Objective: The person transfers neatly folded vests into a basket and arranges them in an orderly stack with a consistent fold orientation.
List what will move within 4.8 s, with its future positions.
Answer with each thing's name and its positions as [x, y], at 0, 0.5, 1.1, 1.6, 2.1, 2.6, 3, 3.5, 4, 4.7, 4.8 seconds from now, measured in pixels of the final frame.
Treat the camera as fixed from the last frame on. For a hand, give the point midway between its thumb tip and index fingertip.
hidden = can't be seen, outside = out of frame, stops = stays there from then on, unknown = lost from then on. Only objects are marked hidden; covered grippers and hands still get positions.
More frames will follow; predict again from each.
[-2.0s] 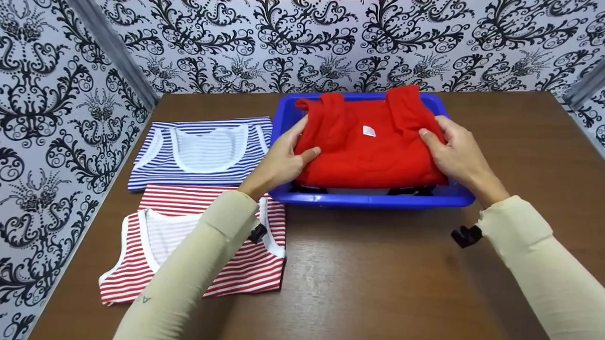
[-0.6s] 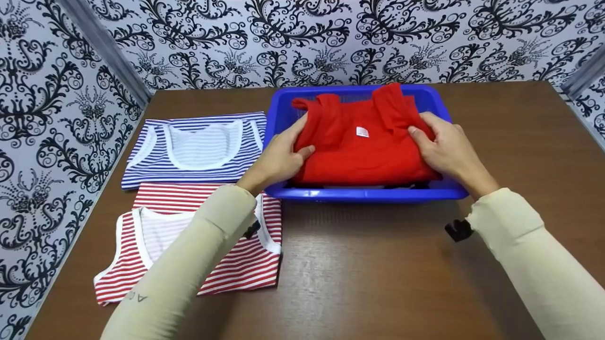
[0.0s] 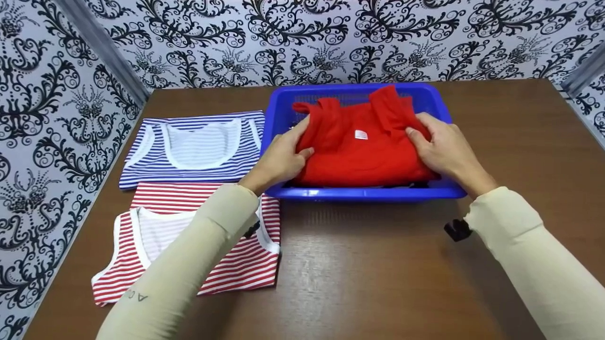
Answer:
left hand: [316, 132] [315, 134] [315, 137] [315, 140] [314, 141] [314, 147] [308, 165] [305, 167] [306, 166] [297, 152] [294, 152]
right hand: [409, 128] [408, 131] [406, 132] [404, 136] [407, 140] [406, 145] [404, 148] [405, 162] [407, 166] [403, 152] [398, 151]

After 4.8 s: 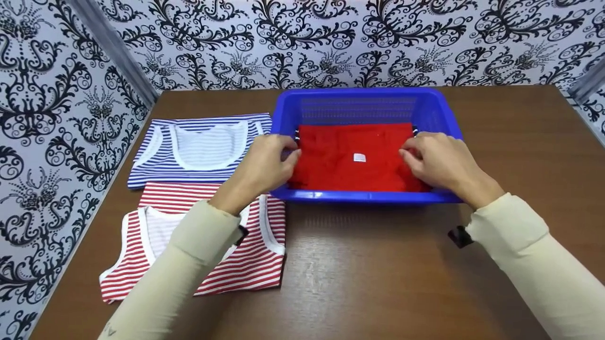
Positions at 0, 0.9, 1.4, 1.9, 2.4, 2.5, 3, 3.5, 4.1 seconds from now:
left hand: [301, 154] [222, 200] [177, 216] [146, 222] [132, 219] [133, 219] [136, 214] [138, 200] [141, 212]
right hand: [404, 155] [343, 214] [315, 251] [299, 245] [292, 240] [292, 239] [288, 239] [282, 232] [278, 231]

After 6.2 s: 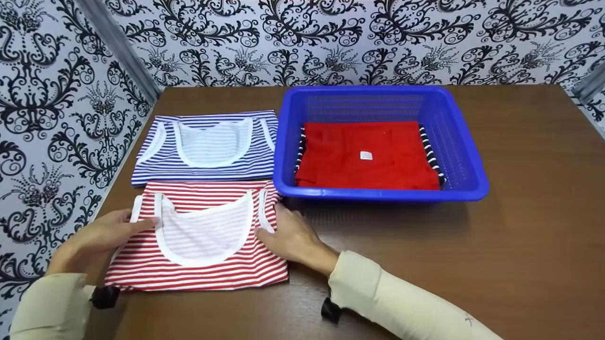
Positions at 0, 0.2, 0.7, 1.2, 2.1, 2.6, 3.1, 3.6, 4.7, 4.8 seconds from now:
red and white striped vest: [205, 234] [205, 235] [205, 234] [204, 235] [192, 237] [193, 231] [198, 215] [214, 195] [267, 171] [272, 169]
left hand: [155, 220] [158, 226] [160, 225] [161, 228] [151, 229] [148, 220] [152, 207] [164, 191] [208, 158] [213, 156]
right hand: [267, 220] [267, 222] [267, 219] [261, 220] [242, 213] [244, 204] [254, 186] [271, 168] [341, 141] [348, 141]

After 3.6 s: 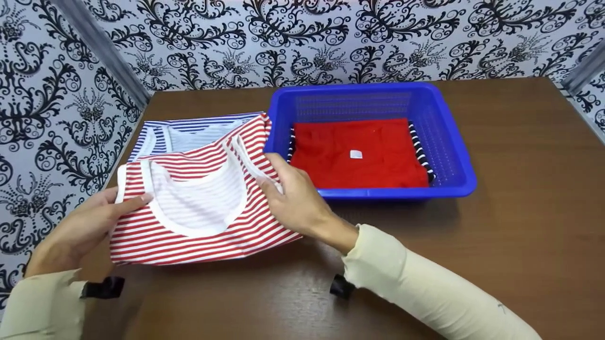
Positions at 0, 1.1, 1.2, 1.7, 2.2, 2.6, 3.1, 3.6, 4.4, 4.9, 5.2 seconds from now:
red and white striped vest: [202, 199] [255, 173] [261, 171] [289, 162] [320, 152] [339, 144] [351, 135] [355, 132] [357, 138] stops
left hand: [153, 197] [195, 163] [200, 160] [228, 150] [256, 139] [273, 133] [286, 124] [291, 121] [300, 122] stops
right hand: [257, 171] [326, 141] [333, 141] [365, 131] [395, 125] [414, 119] [426, 110] [428, 108] [425, 115] stops

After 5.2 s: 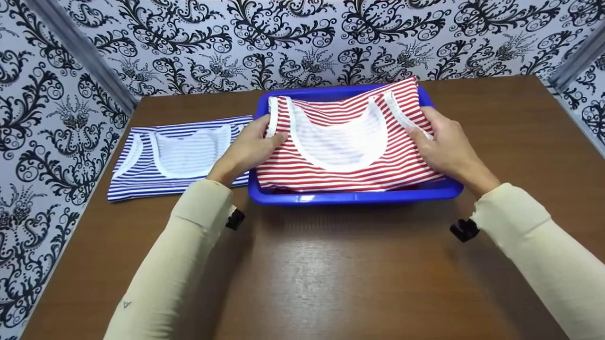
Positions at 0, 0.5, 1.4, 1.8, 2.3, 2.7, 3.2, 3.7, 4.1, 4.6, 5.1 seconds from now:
red and white striped vest: [345, 144] [345, 147] [344, 150] [344, 150] [344, 152] stops
left hand: [287, 128] [289, 129] [288, 127] [286, 125] [286, 127] [287, 131] [286, 143] [285, 144] [285, 135] [285, 148] [282, 158]
right hand: [410, 121] [409, 122] [410, 128] [410, 130] [408, 131] [406, 134] [406, 136] [407, 138] [404, 146] [406, 157] [406, 159]

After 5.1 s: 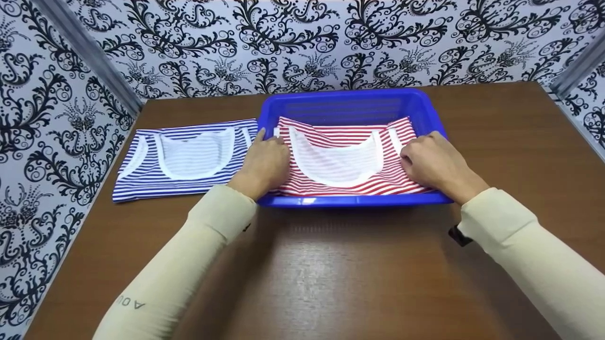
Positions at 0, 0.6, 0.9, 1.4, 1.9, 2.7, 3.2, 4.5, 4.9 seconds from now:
left hand: [285, 161] [286, 160] [284, 160] [266, 160] [227, 184] [200, 203] [179, 205] [133, 180] [132, 179]
right hand: [408, 163] [403, 152] [398, 147] [359, 173] [316, 209] [259, 259] [245, 243] [241, 193] [237, 188]

